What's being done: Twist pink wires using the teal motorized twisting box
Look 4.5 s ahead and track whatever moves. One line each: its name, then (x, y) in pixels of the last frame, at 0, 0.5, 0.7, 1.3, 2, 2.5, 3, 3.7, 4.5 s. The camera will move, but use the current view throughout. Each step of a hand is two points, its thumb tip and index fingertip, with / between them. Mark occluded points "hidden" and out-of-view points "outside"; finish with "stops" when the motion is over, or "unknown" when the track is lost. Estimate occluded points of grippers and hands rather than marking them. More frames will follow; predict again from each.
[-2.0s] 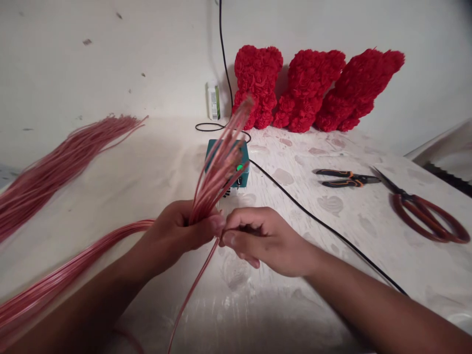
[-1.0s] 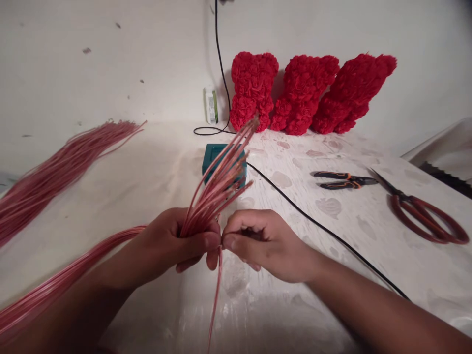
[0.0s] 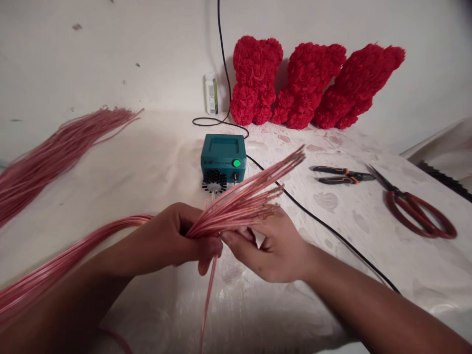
small bundle of pink wires: (206, 223) (207, 221) (208, 219) (206, 218) (87, 214) stops
single pink wire: (209, 290) (209, 288) (210, 288) (211, 277) (212, 278) (210, 277) (208, 279) (202, 291) (158, 297)
left hand: (224, 248)/(208, 267) (227, 245)/(215, 261) (226, 243)/(204, 266) (225, 233)/(213, 252) (160, 165)/(147, 151) (162, 184)/(161, 171) (221, 217)/(215, 251) (228, 231)/(220, 263) (193, 226)/(188, 243)
right hand: (226, 237)/(236, 251) (227, 233)/(228, 246) (228, 233)/(231, 236) (226, 230)/(228, 240) (223, 222)/(223, 227) (224, 221)/(222, 226) (219, 237)/(220, 243) (225, 224)/(224, 226) (224, 219)/(206, 203)

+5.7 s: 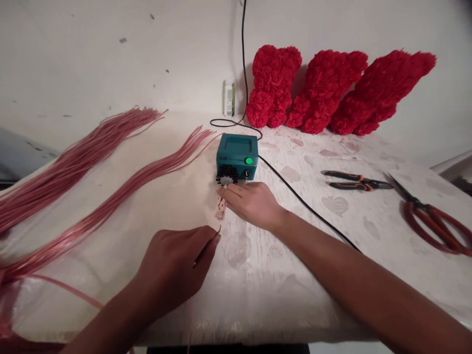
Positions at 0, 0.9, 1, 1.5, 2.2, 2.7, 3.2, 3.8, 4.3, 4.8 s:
single pink wire: (190, 310) (204, 287) (203, 288) (202, 289) (200, 289) (204, 284) (203, 291) (202, 320) outside outside
left hand: (213, 235)/(206, 250) (216, 226)/(214, 240) (217, 226)/(216, 239) (218, 223)/(219, 238) (220, 223)/(221, 238) (223, 221)/(223, 239) (220, 230)/(220, 247) (226, 253)/(226, 273) outside unknown
right hand: (227, 196)/(220, 194) (227, 196)/(219, 195) (228, 196)/(220, 195) (228, 196)/(219, 194) (254, 157)/(255, 149) (248, 158)/(249, 149) (248, 159)/(249, 150) (250, 159)/(250, 149) (250, 161)/(250, 150) (251, 164)/(252, 151)

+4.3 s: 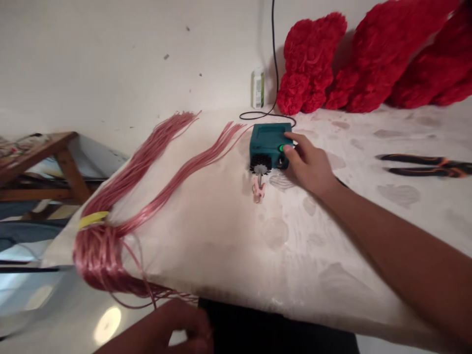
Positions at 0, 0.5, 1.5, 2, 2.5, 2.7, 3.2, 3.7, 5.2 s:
small bundle of pink wires: (181, 176) (181, 176) (181, 176) (181, 176) (181, 176) (179, 177) (183, 171) (190, 167) (211, 135)
single pink wire: (146, 283) (152, 307) (162, 341) hidden hidden hidden hidden hidden hidden

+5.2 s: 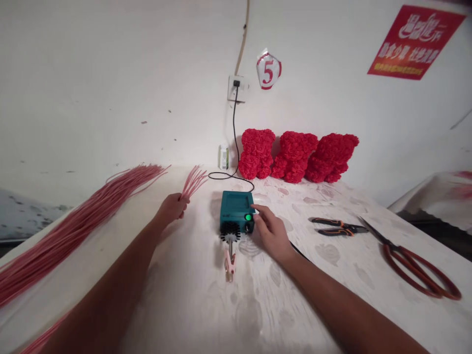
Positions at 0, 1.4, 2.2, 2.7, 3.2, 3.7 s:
small bundle of pink wires: (184, 197) (213, 189) (139, 185) (176, 184) (164, 175) (146, 175)
single pink wire: hidden hidden (204, 227) (203, 253) stops
left hand: (194, 197)/(190, 203) (211, 198)/(204, 205) (152, 173)/(149, 175) (191, 175)/(183, 183) (179, 157)/(174, 165) (165, 145)/(141, 173)
right hand: (254, 214)/(249, 208) (211, 187)/(222, 206) (213, 197)/(216, 212) (194, 243)/(199, 259) stops

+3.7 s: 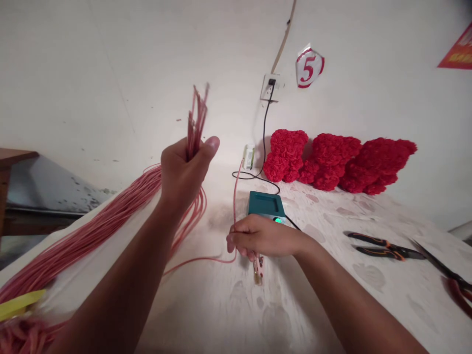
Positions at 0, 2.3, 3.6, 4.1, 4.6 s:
small bundle of pink wires: (192, 167) hidden (176, 230) (176, 219) (224, 189)
single pink wire: (235, 248) (241, 236) (241, 238) (241, 235) (239, 231)
right hand: (229, 238)/(232, 255) (237, 234)/(241, 247) (238, 234)/(242, 246) (236, 234)/(240, 244) (230, 216)/(235, 240)

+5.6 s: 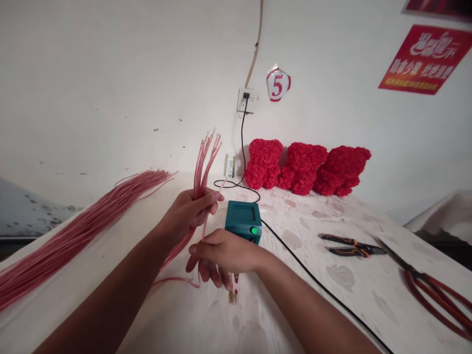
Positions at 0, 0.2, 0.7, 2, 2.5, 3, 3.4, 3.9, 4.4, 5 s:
small bundle of pink wires: (198, 202) (201, 201) (210, 211) (214, 230) (210, 226) (210, 229) stops
single pink wire: (201, 251) (198, 250) (188, 272) (185, 294) (184, 289) (187, 289) (189, 287) (193, 290) stops
left hand: (220, 192)/(221, 202) (223, 198)/(221, 206) (229, 217)/(219, 229) (227, 236)/(220, 249) (221, 236)/(214, 242) (221, 239)/(216, 244) (221, 238)/(213, 244) (224, 236)/(213, 245) (225, 235)/(219, 246) (226, 237)/(223, 246)
right hand: (191, 250)/(194, 274) (193, 246)/(202, 254) (262, 222)/(258, 225) (255, 227)/(252, 219) stops

